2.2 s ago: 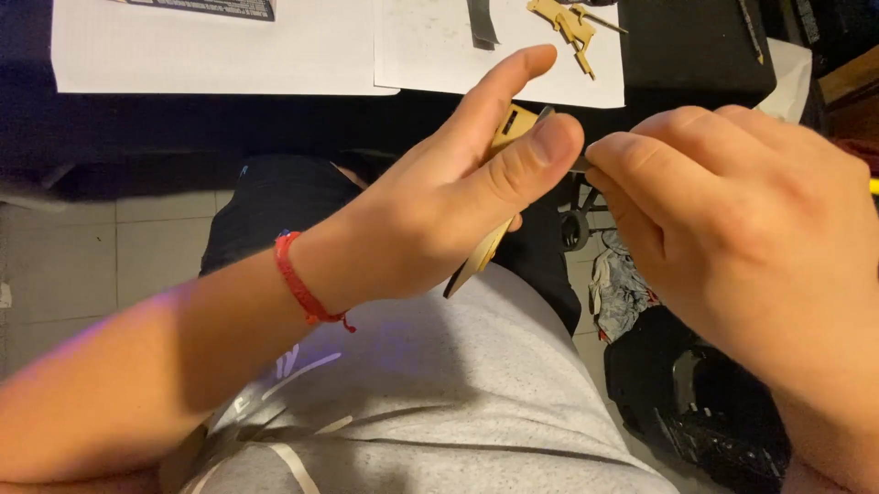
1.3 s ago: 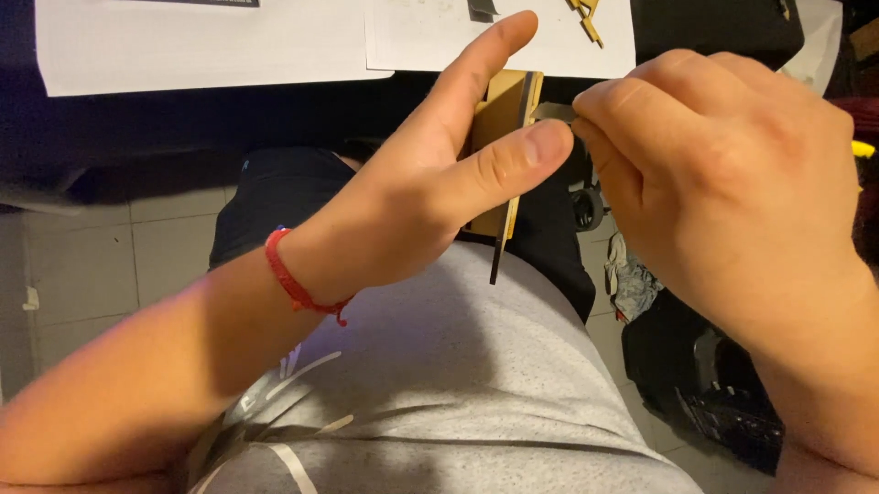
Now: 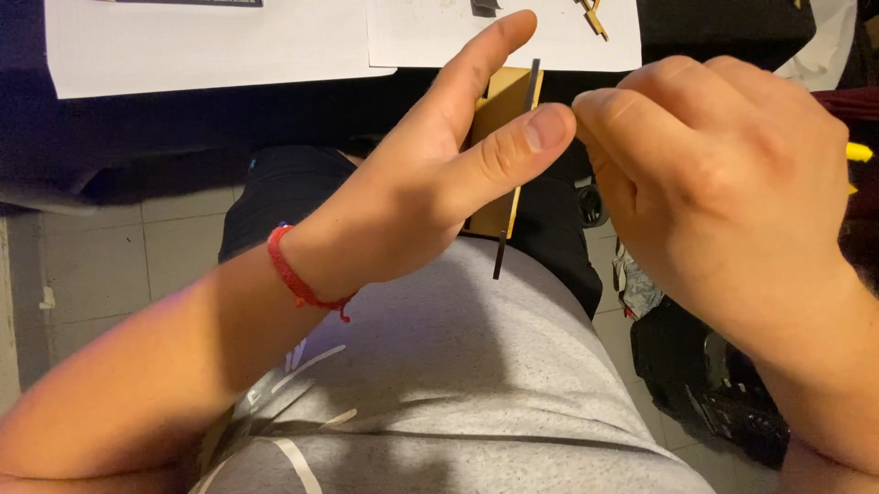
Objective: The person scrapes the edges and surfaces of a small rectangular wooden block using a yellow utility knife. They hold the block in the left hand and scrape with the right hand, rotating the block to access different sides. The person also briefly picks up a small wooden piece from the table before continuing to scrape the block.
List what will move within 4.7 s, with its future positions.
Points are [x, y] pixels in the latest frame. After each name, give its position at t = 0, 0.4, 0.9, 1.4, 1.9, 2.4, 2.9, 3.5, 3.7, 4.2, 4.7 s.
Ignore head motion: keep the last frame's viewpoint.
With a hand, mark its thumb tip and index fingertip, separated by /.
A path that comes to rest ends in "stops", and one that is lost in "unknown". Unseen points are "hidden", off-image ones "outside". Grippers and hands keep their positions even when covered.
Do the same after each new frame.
small wooden block assembly: [503, 148] [505, 150] [505, 151] [497, 129] [495, 128] [495, 129] [493, 135] [494, 136] [492, 134] [496, 137] [487, 159]
yellow utility knife: [857, 152] [564, 113] [560, 122] [558, 116] [856, 155] [845, 167] [817, 200] [795, 200] [791, 205] [819, 190] [796, 203]
left hand: [549, 122]/[523, 20] [555, 125]/[530, 19] [556, 146]/[531, 18] [540, 119]/outside [540, 114]/outside [536, 116]/outside [538, 121]/[516, 3] [537, 128]/[518, 7] [537, 125]/[516, 1] [539, 125]/[520, 8] [525, 141]/[505, 47]
right hand: [606, 88]/[590, 119] [604, 98]/[594, 123] [612, 109]/[591, 130] [595, 93]/[589, 117] [586, 108]/[581, 131] [589, 109]/[576, 132] [581, 141]/[575, 159] [566, 159]/[575, 179] [563, 174]/[558, 178] [567, 144]/[580, 165] [556, 194]/[531, 177]

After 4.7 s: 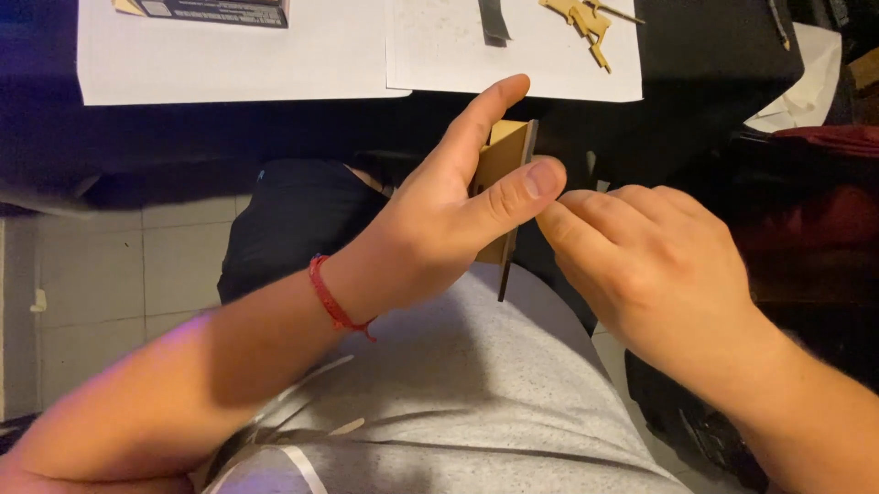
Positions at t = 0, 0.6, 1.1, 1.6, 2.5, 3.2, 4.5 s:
yellow utility knife: [790, 234] [767, 245] [774, 244] [772, 250] hidden hidden hidden
left hand: [545, 169]/[522, 80] [555, 171]/[530, 83] [559, 168]/[530, 77] [558, 170]/[532, 80] [555, 174]/[532, 77] [560, 171]/[538, 76] [563, 179]/[540, 81]
right hand: [565, 216]/[542, 200] [565, 192]/[555, 203] [578, 166]/[577, 207] [579, 186]/[559, 200] [573, 190]/[597, 227] [574, 193]/[616, 226] [560, 203]/[599, 239]

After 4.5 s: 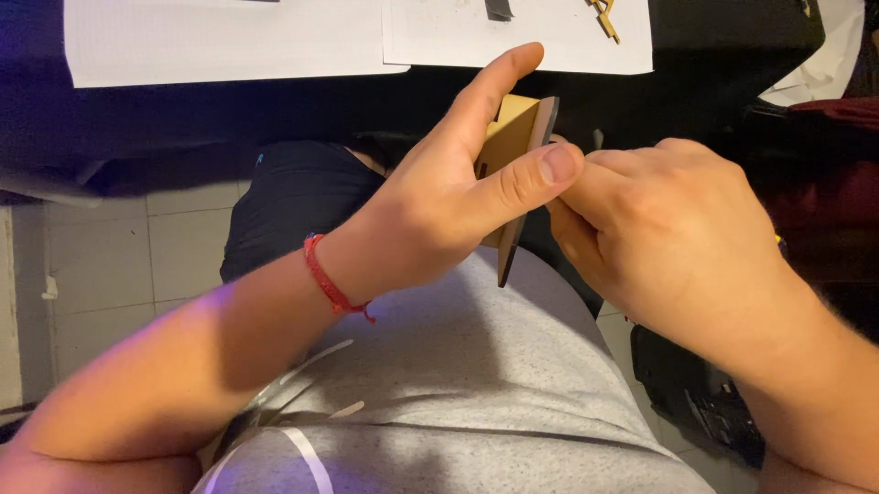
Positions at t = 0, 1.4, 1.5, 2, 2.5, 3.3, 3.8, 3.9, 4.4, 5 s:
small wooden block assembly: [512, 163] [511, 157] [510, 157] [510, 156] [508, 152] [509, 149] [510, 151] [510, 154] [503, 142] [471, 184]
yellow utility knife: hidden [524, 232] [523, 235] [527, 227] [528, 234] [527, 239] [520, 239] [520, 241] [539, 243] [587, 240]
left hand: [563, 155]/[541, 52] [561, 148]/[535, 40] [560, 149]/[534, 42] [557, 146]/[532, 41] [556, 140]/[531, 38] [555, 136]/[527, 30] [559, 140]/[530, 34] [560, 142]/[535, 35] [548, 123]/[523, 18] [496, 137]/[516, 80]
right hand: [563, 183]/[604, 220] [555, 221]/[579, 258] [548, 228]/[576, 262] [557, 214]/[581, 256] [551, 230]/[558, 244] [548, 241]/[551, 244] [548, 230]/[553, 253] [546, 233]/[552, 253] [557, 248]/[549, 252] [609, 198]/[608, 240]

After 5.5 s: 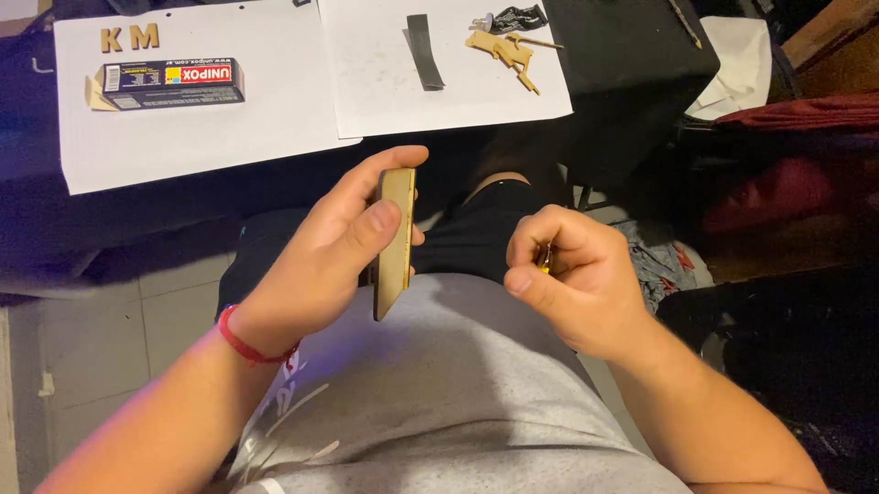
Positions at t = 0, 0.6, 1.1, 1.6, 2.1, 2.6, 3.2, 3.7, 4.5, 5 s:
small wooden block assembly: [393, 243] [392, 250] [390, 253] [389, 254] [387, 256] [376, 255] [368, 257] [355, 236] [337, 250] [359, 300]
yellow utility knife: [544, 261] [529, 287] [526, 317] [530, 310] [557, 288] hidden hidden hidden [503, 263] [505, 272]
left hand: [393, 204]/[422, 157] [392, 214]/[422, 169] [391, 216]/[422, 175] [390, 215]/[420, 177] [389, 219]/[419, 180] [378, 215]/[406, 179] [372, 220]/[398, 185] [334, 184]/[385, 168] [264, 225]/[367, 142] [336, 224]/[460, 245]
right hand: [505, 270]/[524, 274] [565, 245]/[533, 253] [548, 247]/[534, 218] [552, 239]/[541, 243] [596, 173]/[579, 180] [550, 33]/[549, 53] [516, 43]/[528, 43] [506, 45]/[504, 10] [517, 223]/[458, 240] [510, 257]/[497, 261]

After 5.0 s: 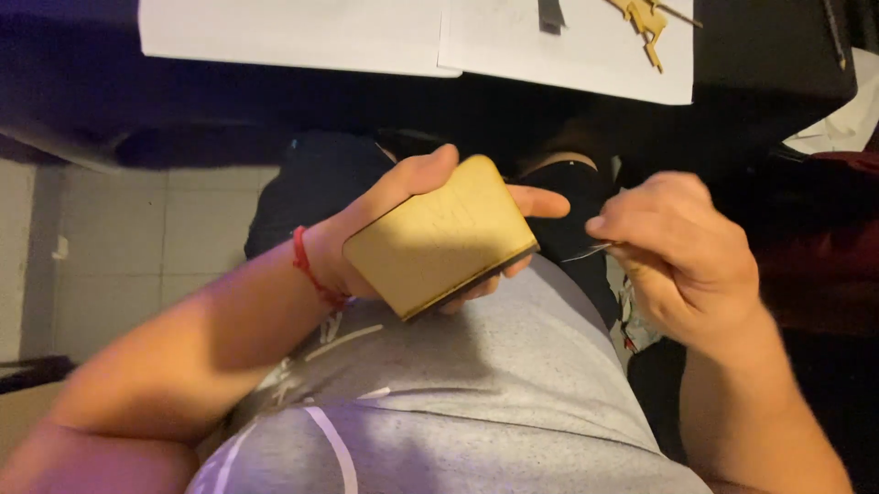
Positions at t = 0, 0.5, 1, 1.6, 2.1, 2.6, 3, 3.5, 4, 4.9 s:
small wooden block assembly: [442, 237] [458, 269] [460, 270] [462, 278] [459, 275] [459, 279] [458, 278] [464, 290] [463, 289] [475, 302]
yellow utility knife: [602, 248] [554, 268] [552, 274] [552, 280] [563, 269] [555, 280] [572, 298] [566, 284] stops
left hand: [452, 144]/[561, 207] [497, 190]/[556, 253] [503, 195]/[543, 271] [505, 209]/[560, 258] [495, 203]/[567, 252] [494, 213]/[562, 253] [495, 209]/[558, 250] [500, 225]/[566, 250] [507, 215]/[530, 283] [516, 230]/[538, 207]
right hand: [613, 234]/[597, 235] [574, 268]/[551, 247] [568, 269]/[545, 248] [574, 278]/[547, 262] [577, 266]/[566, 255] [574, 280]/[561, 267] [593, 297]/[571, 282] [586, 283]/[565, 268] [577, 269]/[571, 266] [577, 264]/[579, 266]

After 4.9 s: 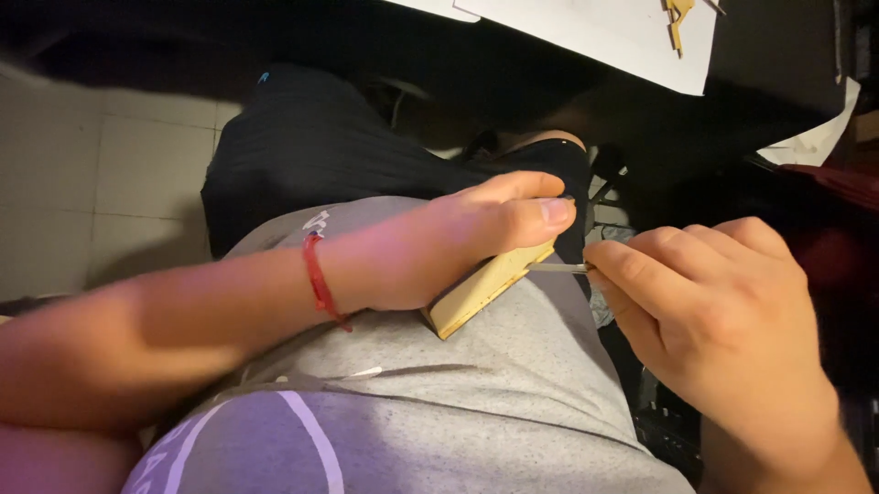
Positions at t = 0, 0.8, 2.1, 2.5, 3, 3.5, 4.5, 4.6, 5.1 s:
small wooden block assembly: [488, 284] [503, 246] [515, 231] [517, 229] [517, 230] [515, 230] [510, 217] stops
yellow utility knife: [578, 269] [550, 263] [551, 260] [554, 257] [550, 258] [551, 258] [523, 287] stops
left hand: [566, 210]/[560, 185] [562, 205]/[558, 156] [565, 206]/[553, 136] [569, 207]/[552, 134] [565, 207]/[551, 136] [564, 212]/[552, 137] [558, 194]/[546, 129] [560, 193]/[544, 130] [553, 189]/[541, 130]
right hand: [596, 252]/[599, 255] [583, 276]/[562, 256] [577, 271]/[566, 262] [581, 252]/[573, 258] [574, 257]/[572, 260] [583, 257]/[569, 257] [543, 283]/[547, 284] [546, 281]/[547, 284] [540, 287]/[546, 286]

